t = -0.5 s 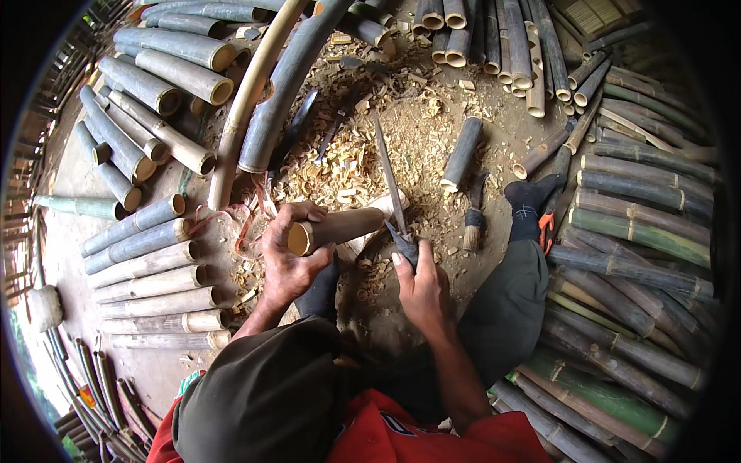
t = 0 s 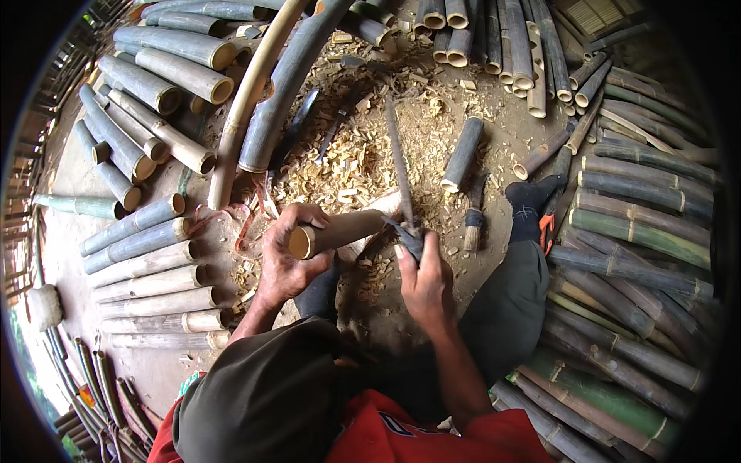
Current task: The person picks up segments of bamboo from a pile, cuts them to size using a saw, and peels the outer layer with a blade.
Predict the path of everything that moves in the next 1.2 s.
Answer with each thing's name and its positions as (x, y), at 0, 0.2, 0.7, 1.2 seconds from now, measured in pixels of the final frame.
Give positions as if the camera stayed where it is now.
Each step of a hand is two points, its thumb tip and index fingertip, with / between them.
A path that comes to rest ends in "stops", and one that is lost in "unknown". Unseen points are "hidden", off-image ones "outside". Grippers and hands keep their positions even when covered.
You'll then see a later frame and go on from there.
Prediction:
long knife with dark handle: (404, 189) (387, 213) (400, 225) (399, 234)
left hand: (325, 254)/(319, 225) (324, 261)/(322, 233) (320, 270)/(326, 244) (322, 281)/(330, 256)

